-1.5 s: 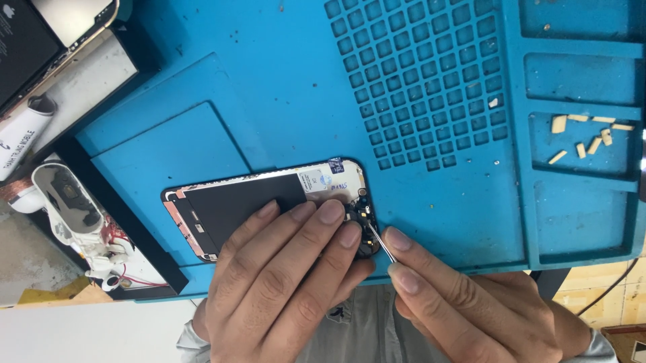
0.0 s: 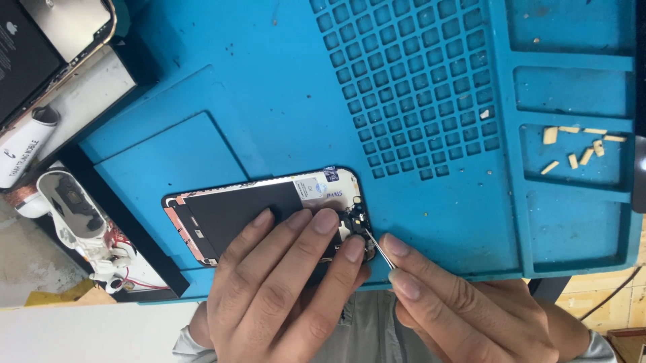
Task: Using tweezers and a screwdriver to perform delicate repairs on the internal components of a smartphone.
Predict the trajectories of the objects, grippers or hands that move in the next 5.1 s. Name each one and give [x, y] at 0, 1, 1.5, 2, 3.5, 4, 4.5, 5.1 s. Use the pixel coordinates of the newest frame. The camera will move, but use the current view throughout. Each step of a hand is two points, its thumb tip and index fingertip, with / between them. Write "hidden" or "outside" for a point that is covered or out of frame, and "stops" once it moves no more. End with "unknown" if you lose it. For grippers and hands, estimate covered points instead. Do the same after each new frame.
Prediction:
metal tweezers with yellow-taped end: [391, 265] [391, 269] [389, 266] [390, 276] [374, 290] stops
left hand: [362, 264]/[358, 246] [360, 261]/[361, 247] [365, 268]/[348, 244] [368, 272]/[354, 247] [353, 276]/[337, 245] [354, 274]/[338, 242] [353, 278]/[339, 243] [353, 265]/[339, 243]
right hand: [398, 317]/[401, 284] [400, 317]/[401, 281] [397, 315]/[401, 280] [402, 323]/[387, 277] [418, 280]/[367, 266] [414, 288]/[363, 265] [431, 247]/[369, 256] [408, 255]/[361, 262]

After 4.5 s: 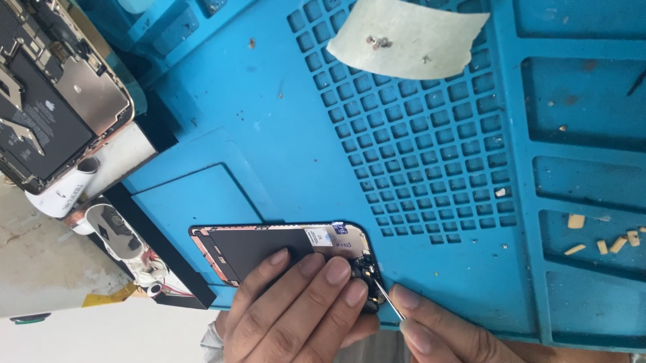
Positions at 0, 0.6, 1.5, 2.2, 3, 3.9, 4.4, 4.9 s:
metal tweezers with yellow-taped end: [401, 317] [401, 314] [400, 311] [401, 308] [397, 303] [398, 306] [407, 320] [403, 315]
left hand: [373, 319]/[359, 289] [372, 310]/[358, 291] [371, 305]/[357, 287] [372, 306]/[360, 288] [373, 303]/[360, 286] [375, 306]/[359, 288] [382, 308]/[366, 293] [379, 308]/[363, 286]
right hand: [460, 276]/[393, 280] [434, 281]/[385, 282] [424, 283]/[382, 279] outside/[408, 324] [407, 353]/[404, 318] outside/[397, 327] outside/[408, 318] outside/[415, 337]

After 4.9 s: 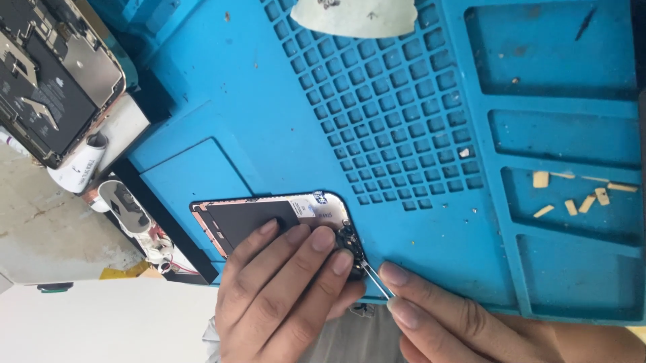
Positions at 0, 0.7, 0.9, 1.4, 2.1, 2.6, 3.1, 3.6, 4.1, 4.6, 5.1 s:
metal tweezers with yellow-taped end: [390, 296] [389, 290] [388, 291] [383, 291] [385, 300] [378, 294] [373, 292] [370, 289] [369, 287] [372, 284] [376, 287]
smartphone screen assembly: [278, 234] [281, 239] [282, 240] [271, 245] [274, 255] [287, 240] [285, 238] stops
left hand: [361, 286]/[344, 262] [356, 300]/[340, 268] [355, 301]/[339, 268] [349, 296]/[338, 271] [361, 302]/[340, 280] [366, 291]/[348, 269] [360, 292]/[344, 268] [357, 289]/[343, 266] [355, 289]/[341, 267] [360, 289]/[344, 266] [362, 286]/[346, 266]
right hand: outside/[396, 315] [392, 339]/[390, 312] [397, 344]/[389, 315] [395, 346]/[382, 313] [389, 349]/[388, 330] outside/[374, 319] [389, 344]/[380, 310] [392, 353]/[374, 308] [395, 350]/[375, 304] [398, 348]/[365, 301] outside/[374, 308]

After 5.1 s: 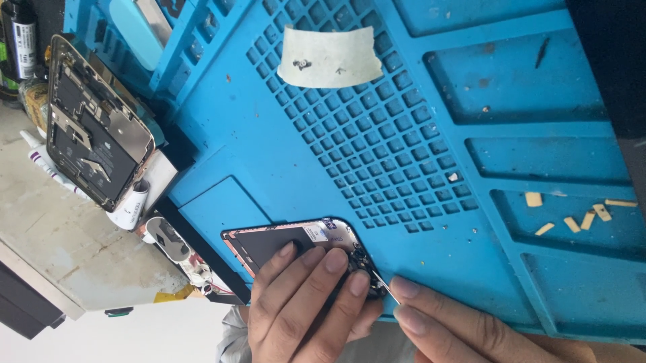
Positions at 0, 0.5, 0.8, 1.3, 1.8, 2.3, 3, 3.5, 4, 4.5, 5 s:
metal tweezers with yellow-taped end: [398, 304] [396, 306] [398, 306] [398, 303] [400, 300] [405, 294] [405, 296] [407, 295] [410, 295] stops
smartphone screen assembly: [303, 259] [304, 259] [305, 260] [306, 259] [303, 260] [300, 265] [302, 263] [302, 263] [299, 262] [290, 264] [292, 265]
right hand: outside/[394, 326] outside/[393, 326] outside/[397, 330] outside/[399, 331] outside/[399, 329] outside/[404, 334] outside/[403, 334] outside/[407, 331] outside/[404, 332] outside/[412, 323] outside/[410, 320]

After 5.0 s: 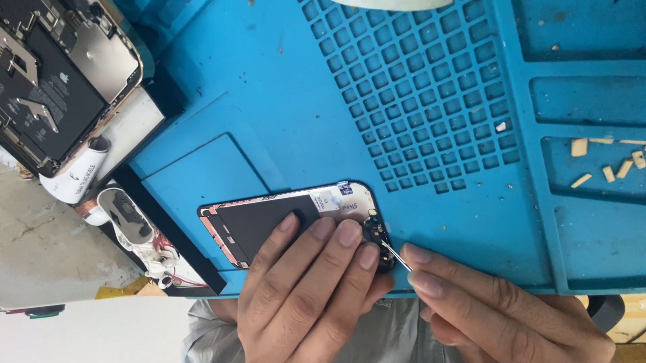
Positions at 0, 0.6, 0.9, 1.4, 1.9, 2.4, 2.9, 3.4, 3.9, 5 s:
metal tweezers with yellow-taped end: [410, 270] [405, 269] [406, 268] [405, 265] [401, 264] [405, 274] [402, 275] [408, 268] [428, 277] hidden
smartphone screen assembly: [296, 231] [296, 228] [292, 224] [284, 221] [277, 232] [264, 242] [268, 244] [261, 236] [272, 226] [280, 224]
left hand: [386, 277]/[371, 256] [384, 279]/[368, 257] [377, 279]/[359, 254] [358, 276]/[329, 227] [361, 253]/[367, 269] [359, 250]/[364, 257] [381, 247]/[378, 264] [345, 250]/[360, 266] [364, 232]/[324, 254] [394, 271]/[380, 248]
right hand: [432, 350]/[415, 289] [431, 357]/[413, 296] [426, 345]/[414, 290] [421, 333]/[414, 277] [413, 304]/[412, 274] [421, 319]/[413, 281] [422, 326]/[405, 282] [432, 312]/[418, 268] [452, 338]/[431, 288] [550, 340]/[512, 303]

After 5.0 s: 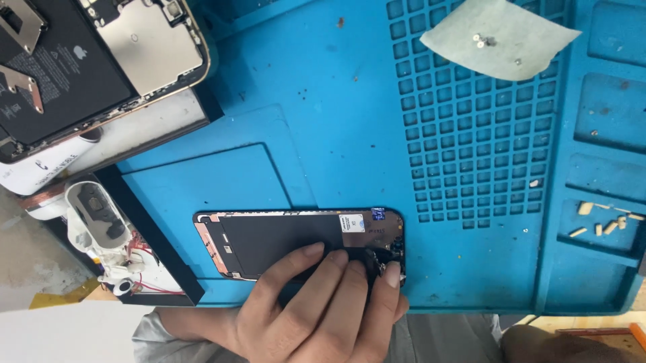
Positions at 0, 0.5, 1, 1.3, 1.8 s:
metal tweezers with yellow-taped end: hidden outside outside stops
smartphone screen assembly: [300, 247] [295, 255] [296, 256] [295, 260] [295, 270]
left hand: [408, 299]/[399, 278] [397, 301]/[392, 289] [406, 313]/[394, 292] [406, 316]/[395, 293] [389, 318]/[398, 322]
right hand: [486, 343]/[459, 311] [457, 352]/[452, 292] [455, 327]/[435, 286] [442, 338]/[432, 284] [475, 309]/[434, 283]

